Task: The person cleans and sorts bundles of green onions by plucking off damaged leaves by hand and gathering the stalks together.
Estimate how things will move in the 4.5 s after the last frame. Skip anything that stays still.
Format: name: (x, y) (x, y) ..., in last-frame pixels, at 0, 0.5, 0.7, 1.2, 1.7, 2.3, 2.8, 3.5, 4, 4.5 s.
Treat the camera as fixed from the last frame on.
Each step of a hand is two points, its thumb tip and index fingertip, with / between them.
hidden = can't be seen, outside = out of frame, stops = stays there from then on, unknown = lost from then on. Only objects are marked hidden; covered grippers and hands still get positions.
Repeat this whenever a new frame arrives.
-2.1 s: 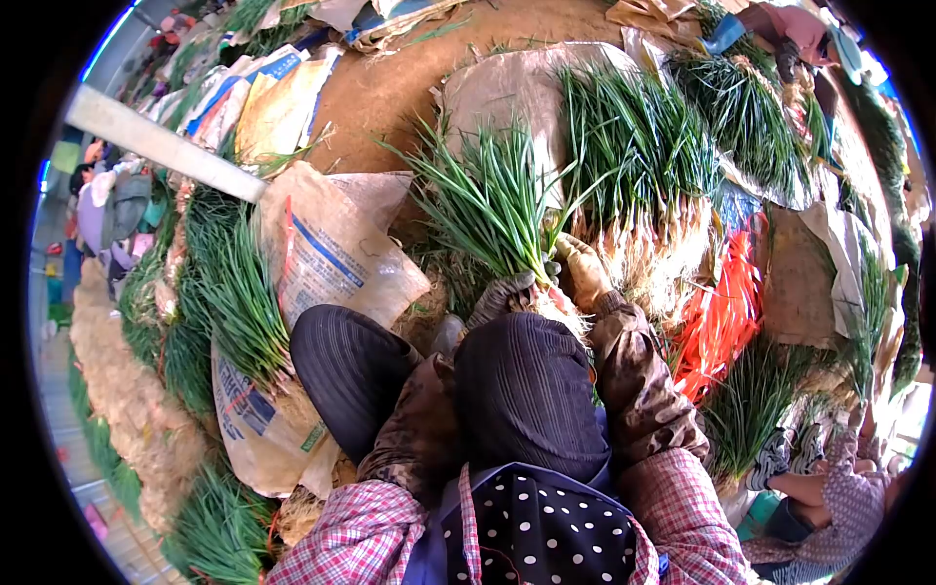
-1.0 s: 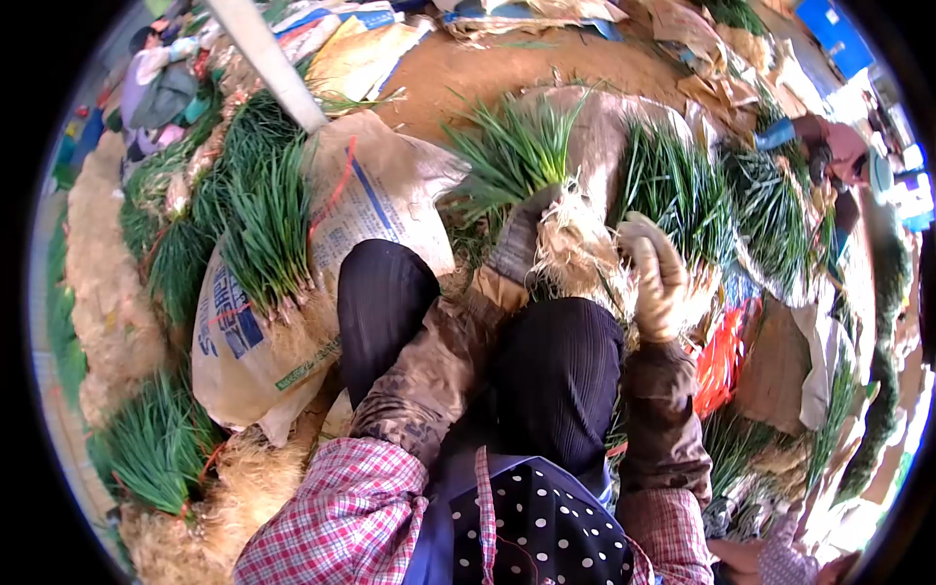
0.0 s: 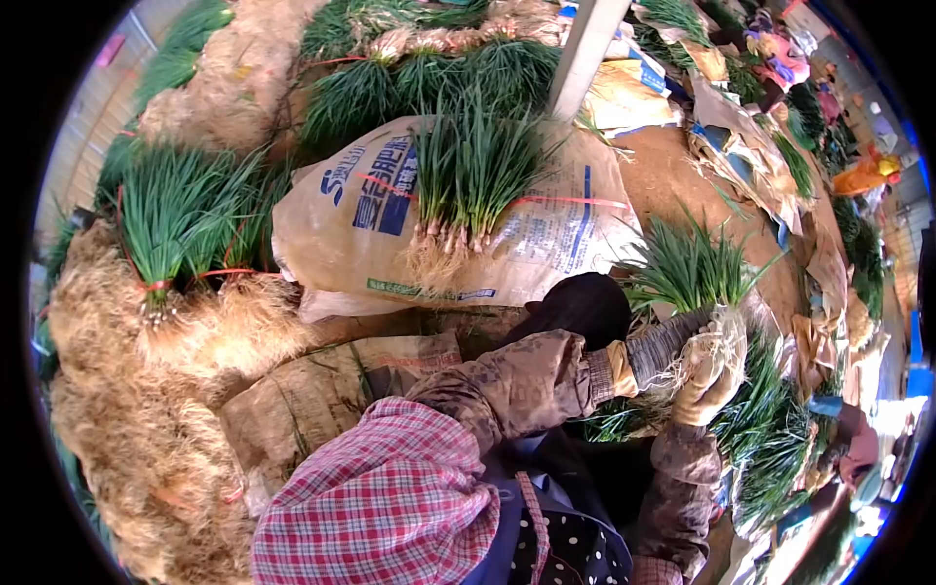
large bunch of green onions: (705, 297) (610, 110) (474, 114) (473, 172) (505, 168) stops
left hand: (701, 342)/(725, 317) (634, 176)/(635, 153) (501, 168)/(504, 163) (465, 206)/(445, 182) (458, 205)/(448, 190) (500, 136)/(500, 125) (484, 120)/(482, 119) (501, 105)/(496, 105) (463, 89)/(459, 94) (561, 82)/(556, 77)
right hand: (722, 351)/(726, 324) (698, 354)/(722, 334) (710, 360)/(728, 340) (708, 364)/(719, 344) (717, 368)/(726, 350) (741, 421)/(752, 405) (728, 410)/(734, 395) (719, 423)/(724, 414) (717, 455)/(726, 442) (729, 534)/(745, 531)

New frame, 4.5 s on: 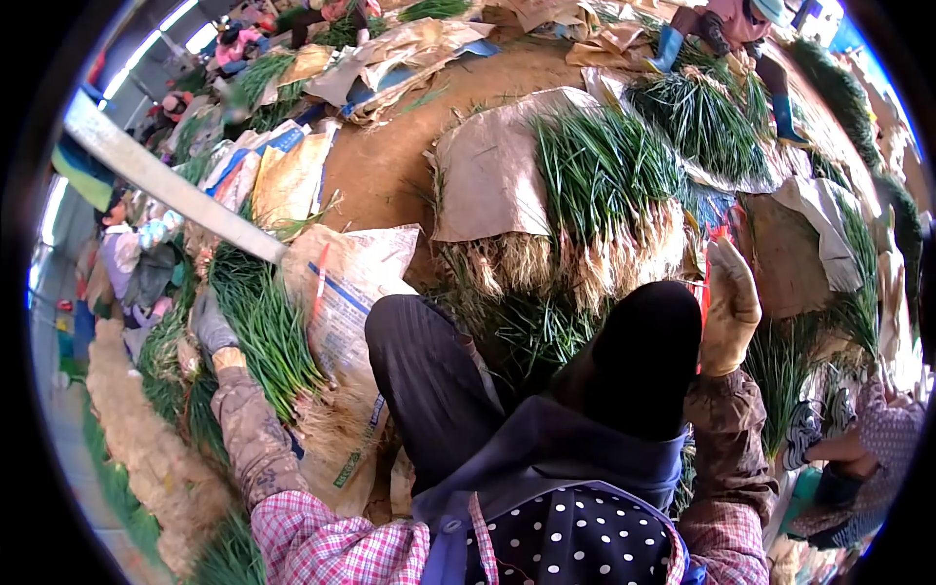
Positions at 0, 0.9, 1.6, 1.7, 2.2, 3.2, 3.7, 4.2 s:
bunch of green onions: hidden hidden (583, 228) (587, 226) (596, 220) (531, 230) (540, 232) (541, 217)
left hand: (210, 291)/(209, 289) (557, 287)/(552, 265) (588, 276)/(583, 283) (587, 276)/(582, 282) (581, 280)/(580, 277) (558, 264)/(560, 266) (567, 272)/(563, 271) (560, 241)/(557, 240)
right hand: (712, 273)/(719, 248) (634, 221)/(635, 213) (594, 258)/(591, 258) (589, 261)/(586, 262) (596, 260)/(581, 251) (583, 262)/(586, 261) (570, 247)/(567, 252) (570, 277)/(579, 275)

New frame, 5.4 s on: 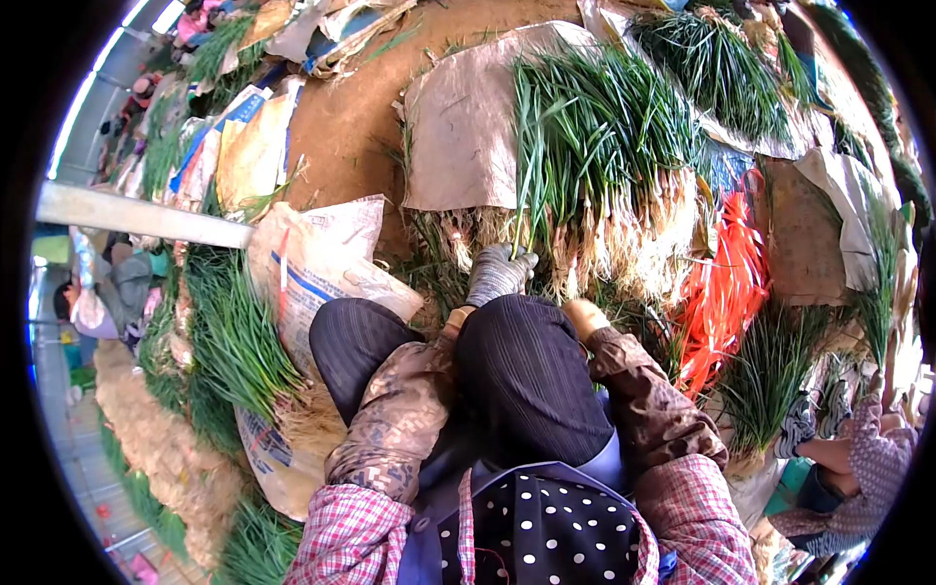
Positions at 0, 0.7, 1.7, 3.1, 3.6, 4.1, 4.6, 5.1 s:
bunch of green onions: (525, 212) (536, 216) (524, 206) (541, 191) (528, 197) (522, 207) (532, 209) (510, 195)
left hand: (532, 257)/(527, 261) (548, 272)/(536, 269) (533, 252)/(518, 252) (557, 242)/(556, 242) (528, 253)/(523, 256) (533, 258)/(525, 264) (538, 268)/(525, 268) (529, 242)/(525, 240)
right hand: (554, 313)/(560, 308) (552, 272)/(555, 264) (568, 316)/(572, 321) (569, 191)/(559, 197) (546, 282)/(550, 280) (550, 258)/(562, 259) (545, 249)/(547, 250) (547, 338)/(556, 332)

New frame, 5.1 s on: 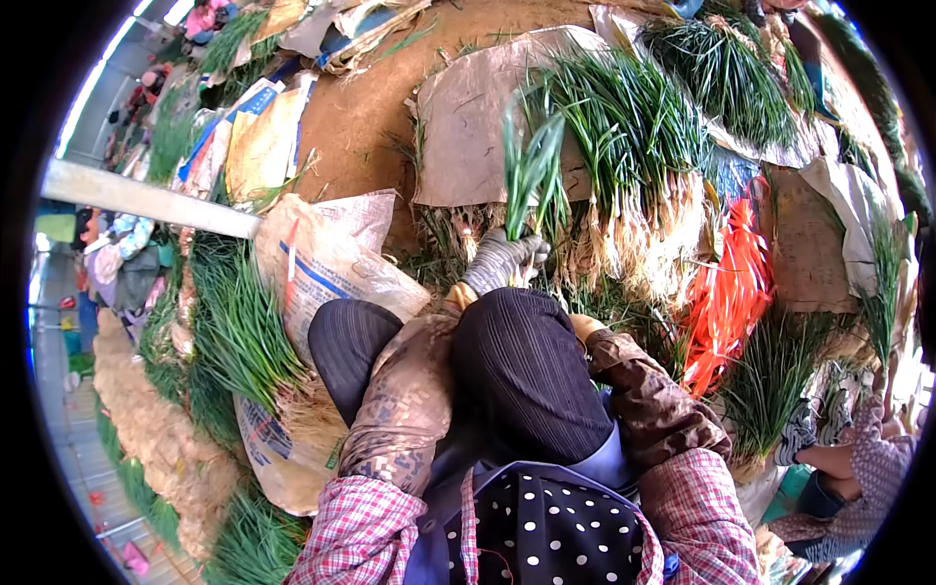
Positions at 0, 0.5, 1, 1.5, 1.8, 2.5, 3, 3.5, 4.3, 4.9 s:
bunch of green onions: (524, 190) (463, 160) (512, 184) (487, 184) (480, 181) (473, 179) (475, 181) (518, 189) (559, 185) (561, 190)
left hand: (542, 236)/(537, 235) (509, 204)/(517, 193) (539, 236)/(533, 243) (520, 230)/(512, 232) (514, 216)/(513, 223) (513, 207)/(515, 213) (514, 211)/(517, 214) (551, 234)/(548, 233) (580, 251)/(569, 248) (574, 252)/(567, 253)
right hand: (554, 336)/(563, 331) (564, 209)/(566, 208) (548, 244)/(545, 243) (545, 281)/(561, 258) (558, 205)/(567, 189) (613, 222)/(612, 223) (598, 408)/(603, 407) (596, 231)/(602, 236) (578, 231)/(578, 231) (583, 226)/(576, 227)

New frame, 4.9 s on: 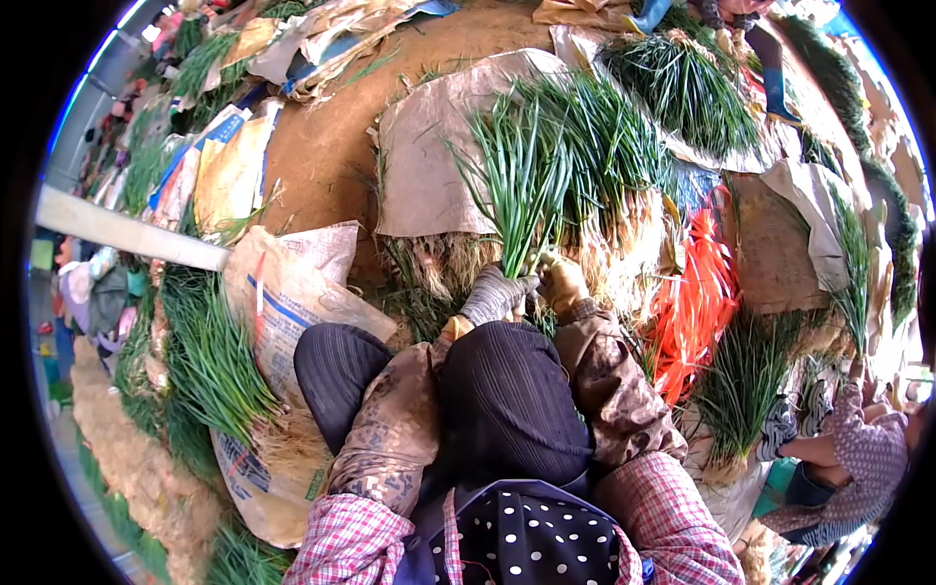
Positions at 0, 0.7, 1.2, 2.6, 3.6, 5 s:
bunch of green onions: (519, 216) (497, 220) (511, 225) (470, 198) (497, 221) (511, 227)
left hand: (534, 277)/(527, 279) (534, 267)/(531, 269) (540, 276)/(525, 294) (510, 234)/(515, 225) (535, 276)/(533, 262) (536, 282)/(532, 279)
right hand: (542, 251)/(535, 252) (577, 244)/(588, 251) (541, 258)/(541, 259) (630, 185)/(627, 177) (612, 283)/(625, 278) (572, 279)/(588, 267)

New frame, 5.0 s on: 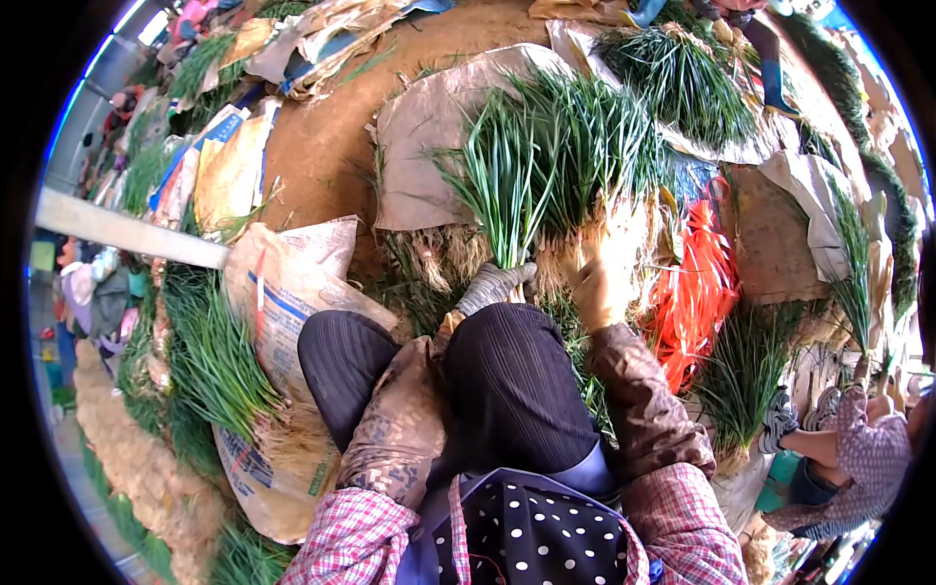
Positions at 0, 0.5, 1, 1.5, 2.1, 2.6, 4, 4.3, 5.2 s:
bunch of green onions: (507, 216) (509, 216) (505, 213) (499, 212) (507, 213) (492, 194) (513, 214) (484, 209) (466, 215)
left hand: (534, 270)/(530, 268) (541, 275)/(535, 271) (532, 269)/(526, 267) (530, 268)/(526, 262) (528, 277)/(516, 279) (512, 248)/(504, 250) (531, 273)/(521, 279) (511, 260)/(506, 257) (499, 260)/(494, 255)
right hand: (570, 268)/(586, 256) (540, 299)/(546, 291) (543, 276)/(541, 281) (555, 271)/(559, 272) (537, 250)/(539, 253) (539, 320)/(544, 321) (540, 253)/(541, 256) (541, 346)/(546, 347) (555, 331)/(564, 330)

